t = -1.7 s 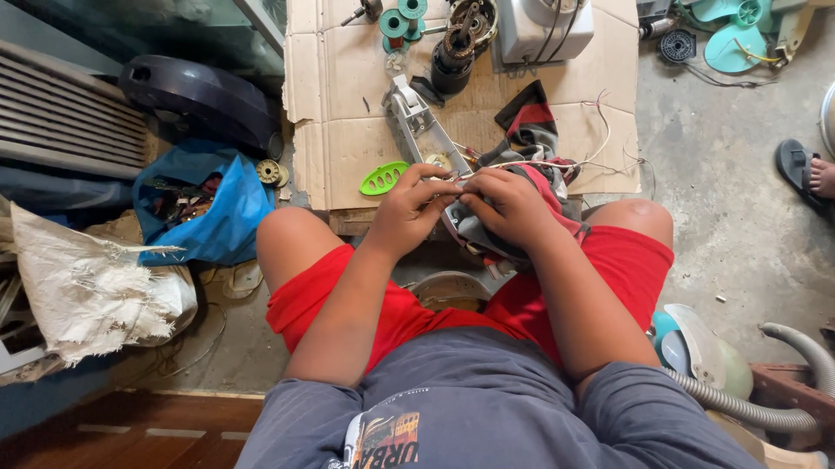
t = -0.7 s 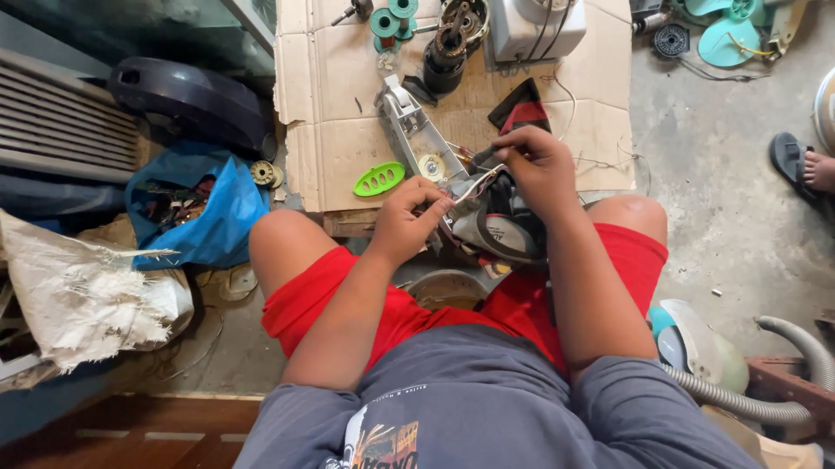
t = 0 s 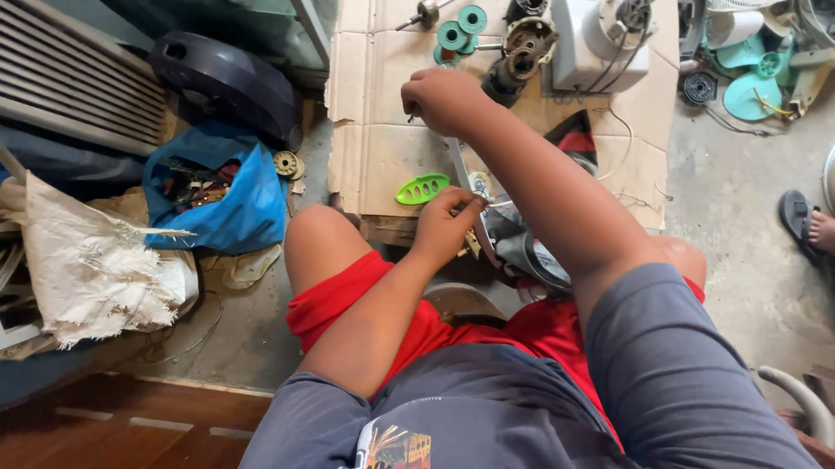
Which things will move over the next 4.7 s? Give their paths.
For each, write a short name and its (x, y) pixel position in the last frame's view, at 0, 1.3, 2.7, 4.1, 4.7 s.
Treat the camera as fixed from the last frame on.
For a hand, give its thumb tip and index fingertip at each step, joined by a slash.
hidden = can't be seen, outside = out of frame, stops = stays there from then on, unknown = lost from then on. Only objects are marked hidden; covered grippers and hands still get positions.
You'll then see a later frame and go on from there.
white electrical cord: (618, 162) (616, 181) (626, 176) (616, 180) (604, 185)
white plastic fan housing: (472, 176) (473, 158) (483, 149) (477, 153) (473, 155)
left hand: (480, 205)/(482, 207) (498, 205)/(500, 203) (506, 204)/(503, 210) (502, 204)/(504, 203) (489, 202)/(492, 207)
right hand: (419, 108)/(417, 112) (512, 206)/(511, 203) (518, 203)/(525, 203) (502, 203)/(502, 196) (495, 213)/(495, 213)

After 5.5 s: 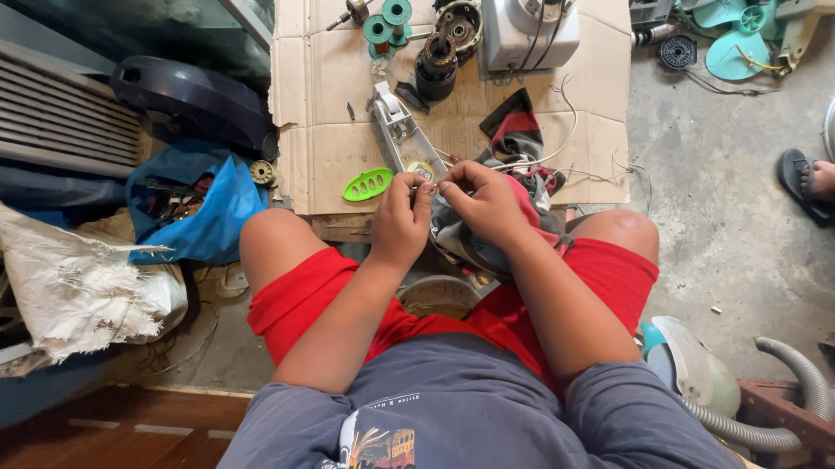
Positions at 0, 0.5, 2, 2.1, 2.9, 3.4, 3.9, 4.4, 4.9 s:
left hand: (428, 185)/(424, 184) (437, 186)/(429, 184) (437, 189)/(431, 189) stops
right hand: (444, 189)/(443, 187) (448, 192)/(452, 190) (453, 197)/(452, 191) (453, 197)/(454, 193) (457, 192)/(464, 194) (453, 192)/(454, 192) (453, 197)/(461, 190) (458, 193)/(456, 195) (461, 192)/(462, 185)

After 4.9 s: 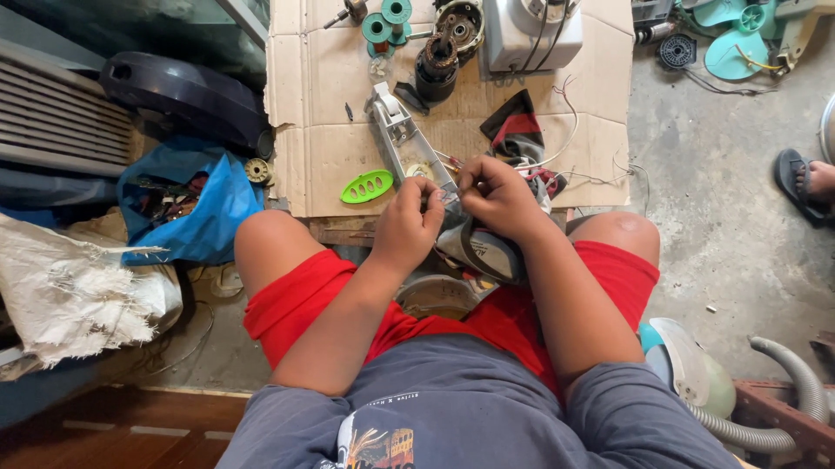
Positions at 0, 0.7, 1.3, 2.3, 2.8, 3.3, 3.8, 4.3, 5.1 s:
left hand: (440, 196)/(433, 194) (424, 187)/(422, 186) (438, 189)/(432, 174) (445, 187)/(443, 186) (437, 181)/(435, 184) (438, 183)/(436, 182) (435, 172)/(438, 182) (434, 181)/(449, 183) (399, 153)/(415, 156)
right hand: (461, 194)/(463, 187) (445, 208)/(448, 205) (448, 195)/(445, 191) (454, 191)/(450, 188) (453, 189)/(449, 179) (447, 196)/(446, 193) (435, 197)/(437, 218) (428, 234)/(427, 255) (445, 180)/(445, 175)

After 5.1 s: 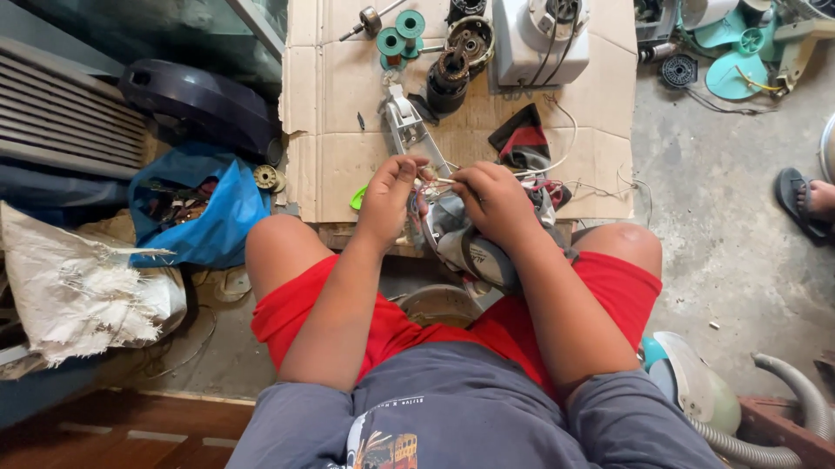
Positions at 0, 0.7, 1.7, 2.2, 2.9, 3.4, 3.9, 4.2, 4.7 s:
white electrical cord: (548, 168) (569, 160) (548, 172) (554, 166) (555, 167) (562, 168) (570, 164) stops
left hand: (408, 158)/(423, 161) (366, 159)/(374, 172) (434, 191)/(436, 181) (431, 184)/(434, 182) (422, 181)/(423, 177) (409, 173)/(410, 170) (402, 165)/(408, 159) (357, 155)/(368, 159) (326, 153)/(339, 159)
right hand: (453, 185)/(453, 180) (479, 167)/(479, 165) (459, 187)/(456, 184) (459, 189)/(457, 187) (468, 183)/(465, 181) (477, 184)/(476, 173) (482, 183)/(476, 172) (485, 182)/(481, 170) (479, 188)/(479, 178)

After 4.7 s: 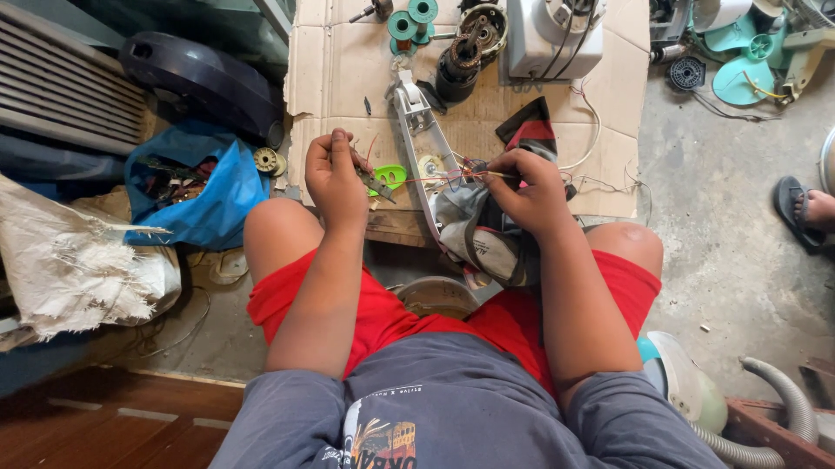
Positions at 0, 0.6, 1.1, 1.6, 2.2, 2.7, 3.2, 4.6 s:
white electrical cord: (587, 156) (584, 155) (579, 156) (566, 158) (563, 158) (565, 158) (572, 157) (590, 154)
push-button fan switch: (376, 185) (372, 184) (378, 187) (404, 193) (421, 176) (422, 177) (424, 176) (403, 163)
left hand: (335, 133)/(347, 139) (331, 134)/(344, 138) (346, 146)/(351, 134) (388, 152)/(377, 138) (429, 177)/(424, 153) (426, 173)/(427, 149) (415, 167)/(425, 145) (431, 182)/(399, 131)
right hand: (488, 177)/(489, 167) (488, 175)/(490, 170) (489, 170)/(490, 162) (424, 193)/(428, 192) (445, 192)/(443, 191) (449, 194)/(451, 194) (458, 190)/(454, 188) (476, 175)/(480, 175)

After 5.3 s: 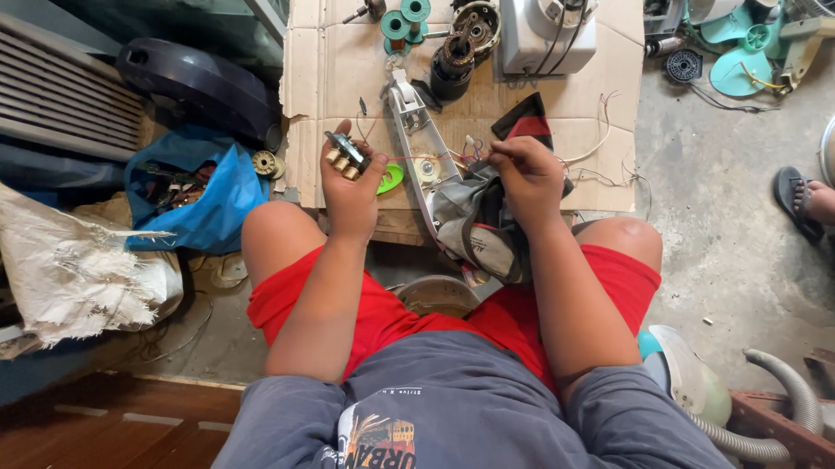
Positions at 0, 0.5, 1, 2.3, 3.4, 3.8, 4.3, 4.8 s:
white electrical cord: (587, 154) (586, 155) (578, 159) (579, 160) (582, 162) (557, 159) (559, 162) (565, 166)
push-button fan switch: (346, 154) (337, 153) (339, 154) (408, 175) (375, 169) (386, 176) (384, 180) (368, 172)
red, grey and black cloth: (497, 202) (497, 202) (497, 202) (497, 202) (497, 202) (474, 209) (475, 216) (453, 247)
left hand: (388, 155)/(345, 125) (375, 151)/(332, 125) (377, 155)/(335, 124) (448, 181)/(423, 161) (354, 152)/(377, 143) (375, 163)/(387, 152) (372, 174)/(387, 160) (355, 159)/(367, 155)
right hand: (493, 153)/(496, 146) (499, 154)/(495, 150) (456, 170)/(454, 136) (477, 167)/(474, 161) (499, 144)/(502, 124) (444, 180)/(446, 177) (448, 187)/(445, 172) (464, 181)/(460, 175)

